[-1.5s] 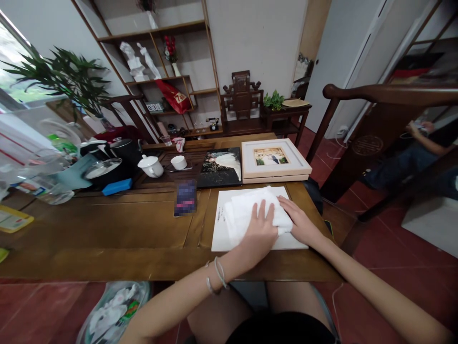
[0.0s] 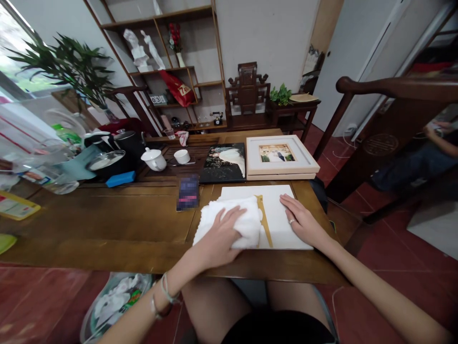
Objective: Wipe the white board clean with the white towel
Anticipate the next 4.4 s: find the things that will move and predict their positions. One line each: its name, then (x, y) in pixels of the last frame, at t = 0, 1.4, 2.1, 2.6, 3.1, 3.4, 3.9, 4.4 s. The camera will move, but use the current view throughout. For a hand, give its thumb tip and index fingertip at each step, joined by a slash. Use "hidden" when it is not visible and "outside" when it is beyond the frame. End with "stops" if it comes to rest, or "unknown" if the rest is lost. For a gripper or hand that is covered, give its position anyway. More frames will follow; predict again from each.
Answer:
white towel: (228, 223) (227, 227) (228, 220) (229, 219) (241, 228) (236, 212) (249, 230) (254, 196)
left hand: (239, 247)/(242, 244) (238, 253)/(236, 250) (241, 241)/(241, 241) (239, 237)/(241, 239) (256, 256)/(258, 251) (249, 231)/(251, 229) (261, 258)/(262, 253) (274, 197)/(264, 201)

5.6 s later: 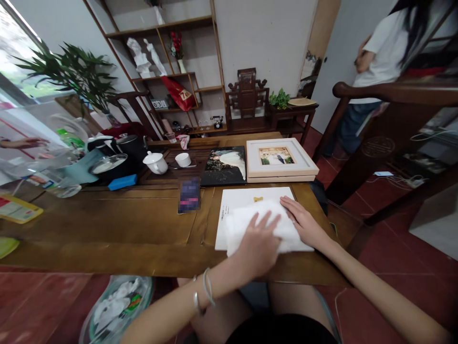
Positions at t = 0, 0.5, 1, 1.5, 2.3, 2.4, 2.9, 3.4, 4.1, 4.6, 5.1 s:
white towel: (261, 227) (261, 256) (251, 198) (225, 205) (228, 200) (228, 209) (232, 202) (236, 246) (246, 245) (250, 201) (255, 210)
left hand: (276, 250)/(275, 244) (274, 288)/(272, 282) (252, 210)/(264, 209) (223, 223)/(237, 221) (242, 213)/(241, 212) (239, 226)/(236, 226) (253, 220)/(244, 217) (256, 280)/(253, 274) (265, 277)/(260, 272) (273, 220)/(269, 215) (272, 230)/(270, 225)

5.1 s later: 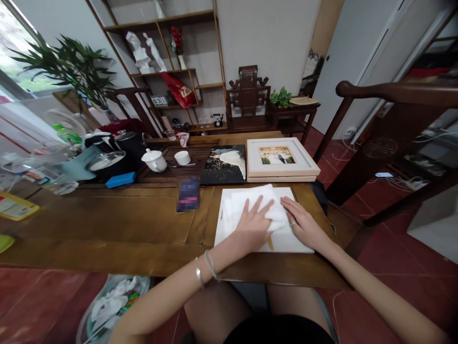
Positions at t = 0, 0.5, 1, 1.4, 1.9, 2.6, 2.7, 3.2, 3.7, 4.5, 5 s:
white towel: (255, 210) (266, 254) (273, 195) (246, 194) (225, 233) (226, 212) (225, 228) (227, 204) (232, 211) (259, 210) (260, 210)
left hand: (271, 231)/(269, 226) (268, 274)/(278, 276) (279, 205)/(286, 205) (246, 205)/(256, 204) (225, 247)/(240, 247) (222, 225)/(236, 228) (218, 248)/(235, 250) (227, 222)/(237, 220) (232, 221)/(245, 222) (270, 228)/(274, 223) (255, 231)/(266, 230)

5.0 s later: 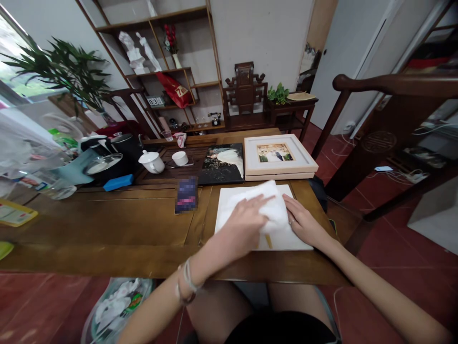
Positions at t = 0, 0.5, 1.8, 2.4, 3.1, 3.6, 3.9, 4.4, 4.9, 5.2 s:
white towel: (258, 209) (266, 190) (266, 234) (242, 207) (229, 198) (230, 248) (230, 209) (235, 239) (234, 201) (236, 248)
left hand: (253, 230)/(265, 229) (273, 196)/(277, 199) (289, 257)/(285, 254) (257, 225)/(261, 220) (236, 213)/(245, 206) (230, 278)/(238, 271) (241, 228)/(239, 223) (243, 268)/(241, 261) (252, 218)/(245, 213) (245, 282)/(241, 272)

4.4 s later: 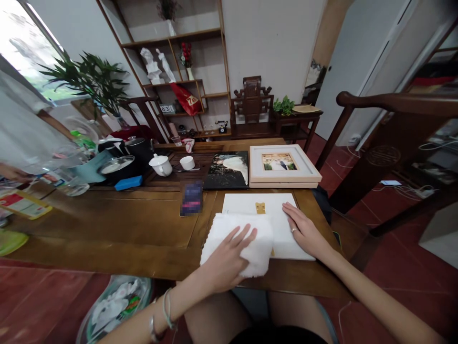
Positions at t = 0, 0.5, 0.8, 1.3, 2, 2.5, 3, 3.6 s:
white towel: (238, 244) (238, 207) (239, 253) (245, 207) (242, 200) (256, 253) (265, 203) (270, 259)
left hand: (245, 274)/(243, 266) (255, 224)/(248, 218) (246, 288)/(243, 277) (262, 225)/(258, 219) (259, 216)/(259, 207) (269, 286)/(271, 271) (288, 216)/(285, 207) (281, 287)/(279, 287)
right hand: (289, 219)/(279, 209) (289, 219)/(279, 208) (289, 219)/(280, 208) (289, 220)/(280, 208) (288, 220)/(279, 208) (289, 222)/(279, 210) (296, 213)/(291, 202) unknown

